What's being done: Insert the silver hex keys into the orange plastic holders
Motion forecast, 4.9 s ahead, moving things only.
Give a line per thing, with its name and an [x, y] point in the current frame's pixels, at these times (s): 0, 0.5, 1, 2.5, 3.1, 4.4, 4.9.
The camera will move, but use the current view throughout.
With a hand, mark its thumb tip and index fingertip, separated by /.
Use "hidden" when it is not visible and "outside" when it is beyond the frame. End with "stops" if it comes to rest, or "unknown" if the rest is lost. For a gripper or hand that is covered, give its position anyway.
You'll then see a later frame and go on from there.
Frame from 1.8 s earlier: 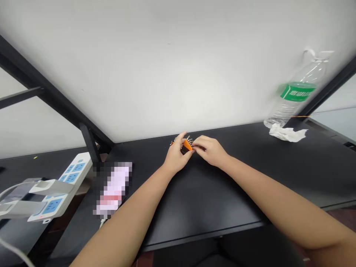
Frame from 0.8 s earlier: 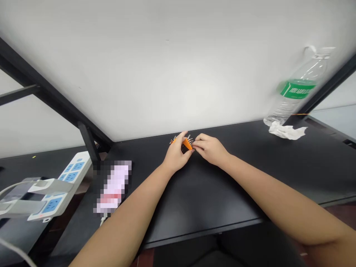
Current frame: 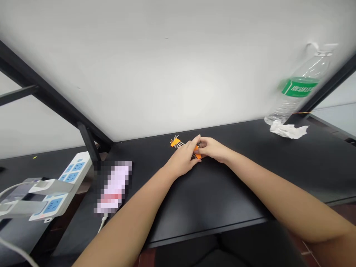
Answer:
orange plastic hex key holder: [176, 142] [176, 142] [189, 151] [191, 148] [192, 145] [188, 144] [190, 143]
orange plastic hex key holder: [197, 152] [209, 136] [214, 137] stops
silver L-shaped hex key: hidden hidden hidden [195, 151] [196, 160] stops
silver L-shaped hex key: hidden hidden hidden hidden [196, 144] [196, 149] [196, 159]
left hand: [200, 160]/[200, 136] [180, 143]/[172, 144] [188, 155]/[189, 146] [189, 155]/[191, 142] [192, 153]/[191, 140] [190, 150]/[188, 140] [191, 150]/[190, 137]
right hand: [192, 152]/[192, 147] [213, 140]/[209, 141] [199, 145]/[196, 139] [198, 152]/[194, 145] [199, 147]/[197, 145] [203, 153]/[201, 150] [200, 141]/[199, 140]

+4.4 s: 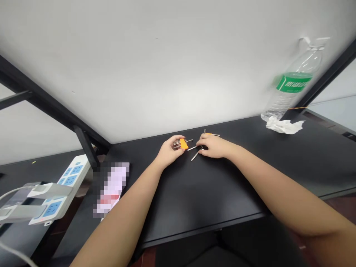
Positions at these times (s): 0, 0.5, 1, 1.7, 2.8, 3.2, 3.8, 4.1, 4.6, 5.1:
orange plastic hex key holder: [184, 144] [186, 143] [189, 145] [185, 142] [191, 147] [187, 144] [187, 145] stops
silver L-shaped hex key: [193, 148] [193, 158] stops
silver L-shaped hex key: [189, 141] [192, 139] [194, 142] [198, 149] [196, 154] [195, 156] hidden hidden hidden hidden
left hand: [187, 150]/[185, 139] [188, 149]/[187, 136] [191, 152]/[190, 138] [188, 149]/[187, 137] [191, 154]/[193, 141] [187, 151]/[188, 138] [188, 152]/[189, 139] [191, 155]/[194, 141] stops
right hand: [201, 152]/[198, 149] [197, 140]/[196, 139] [193, 143]/[194, 144] [206, 148]/[210, 151] [197, 149]/[194, 143] [205, 148]/[204, 149] [197, 156]/[198, 152] [193, 144]/[195, 141] [192, 145]/[191, 143] [194, 145]/[194, 148]

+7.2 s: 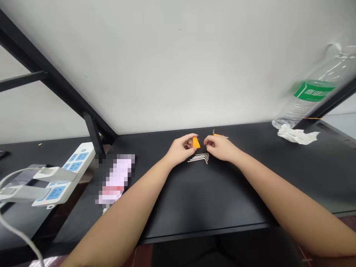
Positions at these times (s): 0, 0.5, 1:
left hand: [197, 150]/[198, 137] [196, 151]/[204, 141] [193, 153]/[202, 142]

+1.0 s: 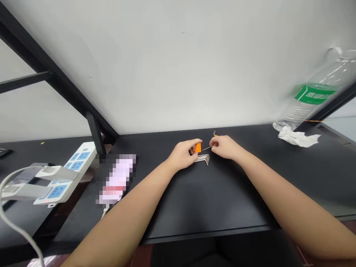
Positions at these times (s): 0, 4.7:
left hand: [194, 154]/[203, 143] [211, 143]/[206, 148]
right hand: [216, 149]/[212, 148] [205, 153]/[203, 152]

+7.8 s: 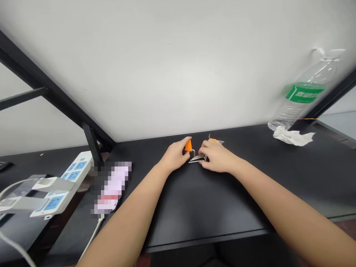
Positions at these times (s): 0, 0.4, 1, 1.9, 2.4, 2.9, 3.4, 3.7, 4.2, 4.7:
orange plastic hex key holder: [189, 145] [187, 145] [189, 145] [195, 148] [194, 148] [187, 142] [187, 144] [188, 145] [194, 150] [189, 146]
silver L-shaped hex key: [196, 161] [197, 158] [201, 146] [200, 149] [199, 148] hidden hidden hidden hidden hidden
silver L-shaped hex key: hidden hidden hidden hidden hidden [196, 161] [198, 146] [198, 146] [199, 147] hidden
left hand: [188, 152]/[192, 138] [187, 150]/[190, 138] [189, 151]/[192, 138] [194, 152]/[197, 140] [193, 150]/[195, 138] [185, 148]/[188, 134] [186, 150]/[189, 137] [188, 150]/[191, 138] [193, 153]/[198, 145] [189, 151]/[192, 139]
right hand: [202, 160]/[202, 158] [208, 158]/[206, 159] [209, 149]/[210, 150] [197, 146]/[201, 150] [196, 141]/[198, 146] [204, 160]/[203, 161] [206, 150]/[205, 151] [205, 147]/[203, 149] [197, 145]/[202, 148] [206, 162]/[206, 163]

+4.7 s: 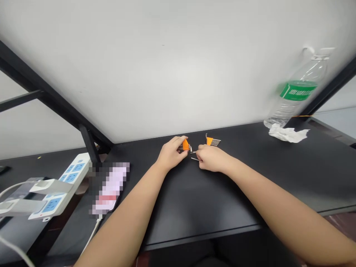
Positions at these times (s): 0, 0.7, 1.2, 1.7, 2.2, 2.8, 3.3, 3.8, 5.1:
orange plastic hex key holder: [186, 145] [189, 147] [193, 151] [184, 144] [187, 147] [189, 148] [190, 149] [192, 149] [193, 152]
silver L-shaped hex key: [190, 148] [193, 152] [192, 151] [192, 151] [191, 151] [193, 151] [194, 152] [195, 152] [197, 155]
silver L-shaped hex key: [195, 159] [196, 148] [194, 146] [190, 147] hidden hidden hidden hidden hidden
silver L-shaped hex key: [194, 153] [194, 153] [193, 153] [193, 153] [197, 147] [195, 146] [196, 148] [197, 148] [195, 146]
left hand: [185, 150]/[188, 139] [188, 152]/[193, 141] [192, 154]/[197, 145] [185, 151]/[186, 137] [186, 152]/[191, 140] [189, 153]/[193, 141] [189, 153]/[194, 142] [190, 154]/[195, 143] [192, 156]/[198, 144]
right hand: [203, 160]/[203, 161] [204, 151]/[201, 151] [192, 147]/[194, 148] [201, 154]/[200, 155] [204, 153]/[203, 153] [203, 150]/[202, 151] [204, 150]/[202, 151] [204, 150]/[203, 150] [195, 146]/[198, 147]

